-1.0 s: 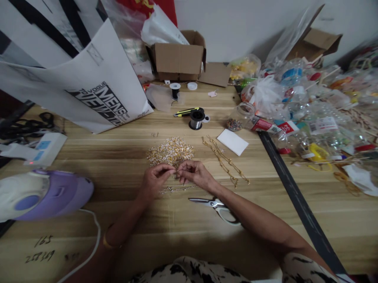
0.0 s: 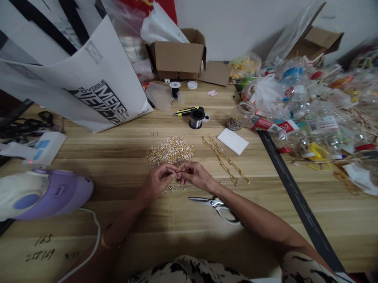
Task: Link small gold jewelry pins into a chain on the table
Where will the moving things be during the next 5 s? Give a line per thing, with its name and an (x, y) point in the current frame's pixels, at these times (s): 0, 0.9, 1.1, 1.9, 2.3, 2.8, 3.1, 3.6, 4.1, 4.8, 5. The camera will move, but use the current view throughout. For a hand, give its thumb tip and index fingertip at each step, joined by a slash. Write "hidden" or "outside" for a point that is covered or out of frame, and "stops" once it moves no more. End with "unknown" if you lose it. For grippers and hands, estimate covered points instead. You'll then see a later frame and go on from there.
left hand: (176, 175)/(177, 171) (177, 176)/(176, 175) (176, 176)/(176, 178) (177, 177)/(176, 178) (177, 177)/(176, 179) (176, 174)/(176, 177) (175, 173)/(175, 176) (175, 175)/(176, 178) (175, 176)/(176, 179) (174, 174)/(172, 176) (174, 174)/(172, 177)
right hand: (176, 175)/(177, 176) (177, 176)/(179, 177) (178, 175)/(179, 177) (177, 175)/(179, 177) (177, 176)/(178, 177) (178, 175)/(176, 173) (177, 176)/(176, 172) (180, 177)/(174, 173) (180, 176)/(174, 175) (183, 176)/(178, 176) (182, 180)/(177, 180)

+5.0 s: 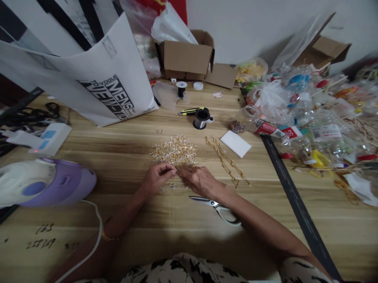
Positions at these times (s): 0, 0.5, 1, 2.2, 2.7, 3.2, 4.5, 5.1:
right hand: (185, 178)/(179, 178) (188, 181)/(181, 181) (187, 181)/(181, 179) (205, 158)/(204, 161) (210, 175)/(211, 179) (214, 166)/(212, 169) (198, 174)/(198, 175) (196, 170)/(195, 172)

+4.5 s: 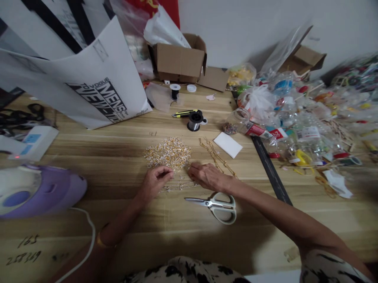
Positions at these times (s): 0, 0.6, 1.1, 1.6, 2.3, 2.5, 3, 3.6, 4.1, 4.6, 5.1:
small gold linked jewelry pins: (174, 173) (176, 170) (179, 169) (180, 170) (181, 171) (181, 171) (182, 173) stops
left hand: (174, 174)/(173, 175) (177, 171)/(175, 173) (180, 169)/(179, 171) (180, 171)/(179, 173) (181, 172)/(179, 174) (181, 172)/(179, 174) (182, 174)/(181, 176) stops
right hand: (193, 175)/(193, 177) (191, 172)/(190, 174) (189, 174)/(189, 177) (186, 175)/(185, 176) (185, 174)/(183, 172) (185, 175)/(182, 173) (185, 174)/(183, 176) stops

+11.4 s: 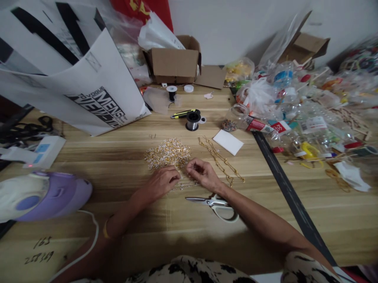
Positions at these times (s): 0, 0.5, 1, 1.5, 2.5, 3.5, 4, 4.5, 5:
small gold linked jewelry pins: (187, 170) (187, 170) (182, 172) (182, 173) stops
left hand: (178, 179)/(179, 182) (178, 176)/(180, 178) (182, 173)/(180, 173) (182, 175)/(180, 175) (182, 177)/(181, 170) (180, 179)/(178, 178) (181, 180)/(180, 179) (180, 176)/(178, 177) (179, 175)/(178, 175)
right hand: (188, 170)/(189, 172) (187, 171)/(188, 172) (184, 174)/(185, 175) (183, 176)/(184, 176) stops

